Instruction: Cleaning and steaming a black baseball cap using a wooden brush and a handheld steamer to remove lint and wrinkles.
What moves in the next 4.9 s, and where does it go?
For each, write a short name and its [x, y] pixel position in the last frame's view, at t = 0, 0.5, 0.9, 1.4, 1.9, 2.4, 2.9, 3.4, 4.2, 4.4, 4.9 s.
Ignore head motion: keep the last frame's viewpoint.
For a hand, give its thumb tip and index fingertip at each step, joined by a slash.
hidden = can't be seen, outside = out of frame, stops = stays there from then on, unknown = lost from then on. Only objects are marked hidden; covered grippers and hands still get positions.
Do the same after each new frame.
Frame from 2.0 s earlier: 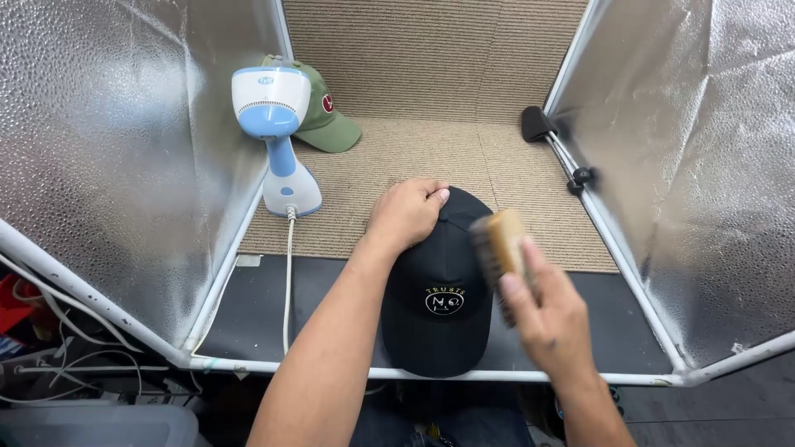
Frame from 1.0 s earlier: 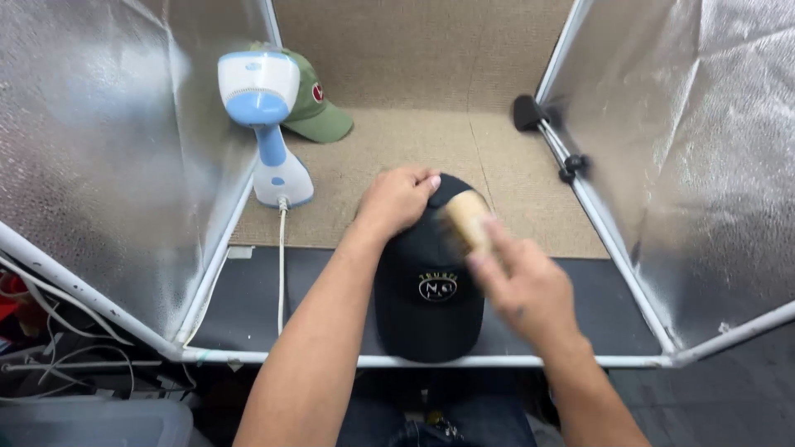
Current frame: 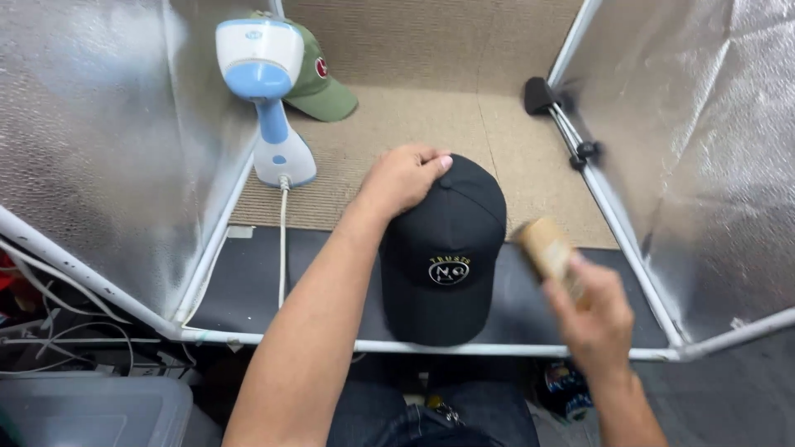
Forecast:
wooden bristle brush: [550, 258] [406, 296] [516, 298] [524, 281] [519, 290] [491, 278] [424, 297] [395, 301] [530, 263] [473, 293] [468, 275]
black baseball cap: [443, 250] [447, 245] [445, 249] [443, 248] [444, 248] [438, 239] [446, 227] stops
left hand: [446, 160]/[448, 156] [446, 160]/[448, 155] [444, 160]/[447, 156] [444, 161]/[449, 155] [428, 142]/[421, 138] [410, 160]/[403, 151] [453, 161]/[444, 144] [452, 166]/[447, 145] [450, 166]/[447, 146] [452, 168]/[450, 149] [438, 151]/[448, 147]
right hand: [551, 288]/[573, 263] [410, 322]/[418, 289] [518, 331]/[527, 284] [533, 305]/[536, 264] [529, 323]/[533, 277] [496, 306]/[501, 264] [432, 323]/[442, 281] [397, 324]/[400, 282] [534, 288]/[544, 250] [490, 321]/[497, 280] [482, 297]/[484, 257]

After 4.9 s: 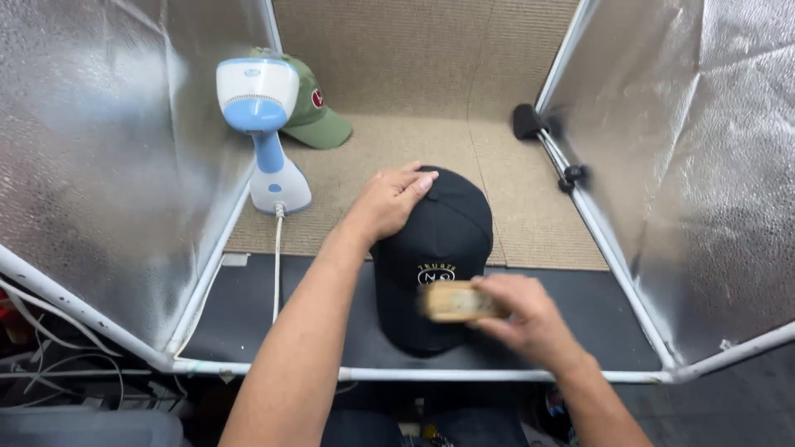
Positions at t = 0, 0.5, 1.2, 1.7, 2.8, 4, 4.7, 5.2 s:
wooden bristle brush: [460, 302] [501, 195] [452, 192] [500, 241] [466, 158] [434, 168] [366, 174] [397, 180]
left hand: [427, 181]/[438, 176] [416, 179]/[422, 157] [410, 178]/[412, 147] [403, 173]/[405, 160] [495, 194]/[439, 149] [434, 186]/[425, 174] [363, 169]/[362, 182] [394, 191]/[381, 181]
right hand: [474, 324]/[475, 283] [501, 212]/[523, 191] [462, 202]/[469, 184] [497, 229]/[496, 237] [457, 195]/[494, 175] [414, 265]/[450, 229] stops

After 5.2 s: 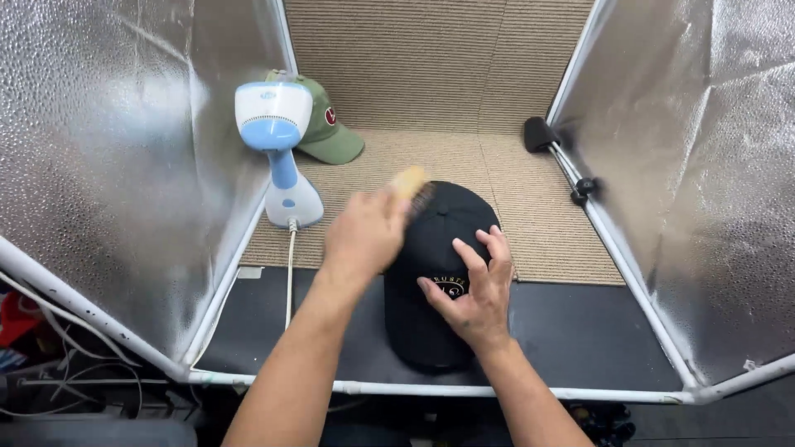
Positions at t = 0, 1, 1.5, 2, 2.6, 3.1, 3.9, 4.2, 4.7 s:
wooden bristle brush: [405, 195] [364, 224] [365, 208] [364, 252] [397, 200] [368, 245] [422, 189] [446, 229] [469, 179]
left hand: [402, 206]/[390, 196] [375, 204]/[363, 207] [371, 220]/[356, 215] [367, 260]/[361, 260] [408, 215]/[390, 200] [367, 250]/[363, 255] [419, 213]/[408, 183] [451, 257]/[397, 202] [454, 272]/[385, 221]
right hand: [421, 278]/[457, 243] [419, 278]/[456, 244] [418, 279]/[451, 247] [421, 276]/[454, 245] [421, 277]/[454, 244] [420, 276]/[455, 243] [465, 262]/[497, 223] [462, 255]/[470, 233] [472, 184]/[478, 182]

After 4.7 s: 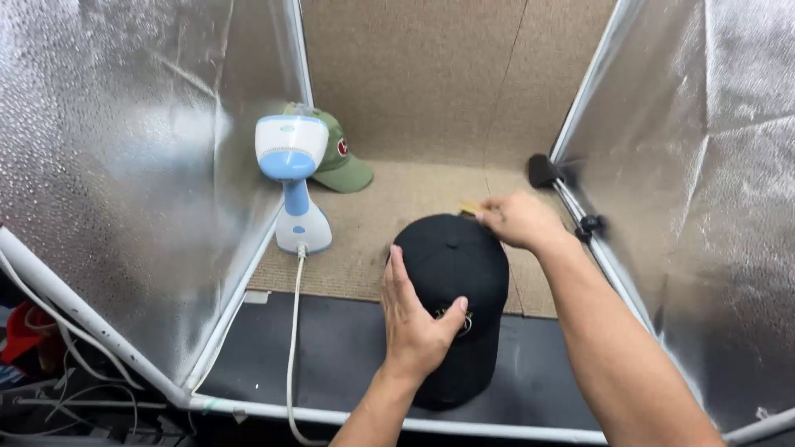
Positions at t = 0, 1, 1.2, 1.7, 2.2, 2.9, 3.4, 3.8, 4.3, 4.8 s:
wooden bristle brush: [477, 210] [512, 302] [525, 265] [457, 259] [520, 255] [520, 341] [556, 321] [539, 284] [553, 282] [553, 282]
black baseball cap: [452, 307] [447, 304] [445, 306] [441, 302] [448, 299] [451, 296] [449, 296] [448, 298] [449, 263] [448, 258]
left hand: [462, 302]/[396, 249] [424, 216]/[431, 208] [420, 217]/[427, 212] [419, 214]/[426, 210] [422, 213]/[427, 209] [421, 215]/[428, 207] [418, 218]/[422, 208] [390, 236]/[375, 238] [400, 206]/[399, 211] [317, 216]/[282, 206]
right hand: [480, 215]/[485, 212] [504, 277]/[501, 273] [531, 250]/[535, 239] [515, 248]/[522, 228] [523, 273]/[535, 249] [527, 373]/[528, 339] [568, 325]/[569, 312] [559, 263]/[567, 263] [493, 204]/[474, 215] [509, 214]/[506, 214]

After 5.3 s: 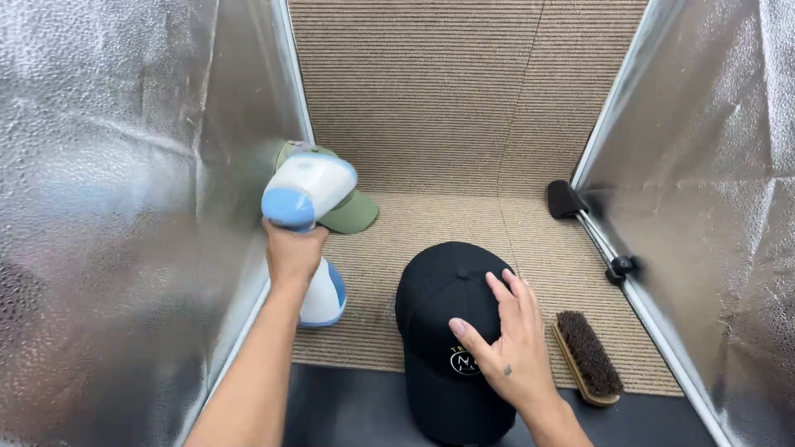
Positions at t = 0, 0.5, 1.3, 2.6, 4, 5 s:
white and blue handheld steamer: [307, 236] [361, 220] [392, 208] [425, 194] [378, 195] [326, 247]
left hand: [319, 232]/[281, 213] [387, 238]/[382, 223] [415, 221]/[416, 229] [469, 227]/[460, 219] [407, 215]/[405, 218] [356, 251]/[354, 245]
right hand: [458, 324]/[489, 277] [459, 319]/[491, 283] [456, 316]/[492, 284] [469, 319]/[491, 286] [469, 321]/[492, 286] [481, 307]/[495, 285]

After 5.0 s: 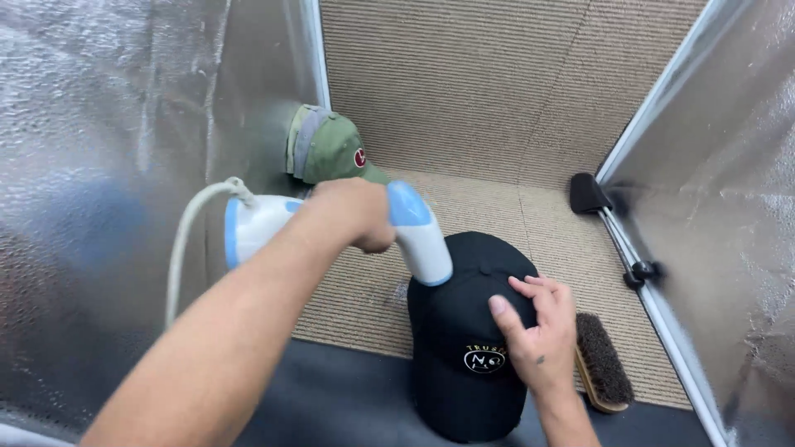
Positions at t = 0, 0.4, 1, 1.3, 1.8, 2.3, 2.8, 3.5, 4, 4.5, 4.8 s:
white and blue handheld steamer: [342, 226] [351, 242] [349, 360] [352, 362] [346, 358] [349, 333] [350, 258] [345, 244] [355, 231] [356, 232] [372, 230]
left hand: [374, 233]/[371, 226] [403, 245]/[383, 229] [383, 343]/[367, 340] [388, 345]/[372, 347] [384, 339]/[372, 337] [386, 313]/[375, 309] [396, 258]/[372, 225] [385, 239]/[384, 228] [393, 236]/[388, 227] [394, 233]/[387, 222] [411, 233]/[399, 219]
right hand: [499, 303]/[514, 281] [498, 258]/[494, 236] [492, 256]/[492, 238] [493, 256]/[491, 237] [492, 256]/[491, 238] [491, 256]/[486, 239] [494, 259]/[483, 243] [494, 257]/[484, 243] [495, 257]/[485, 244] stops

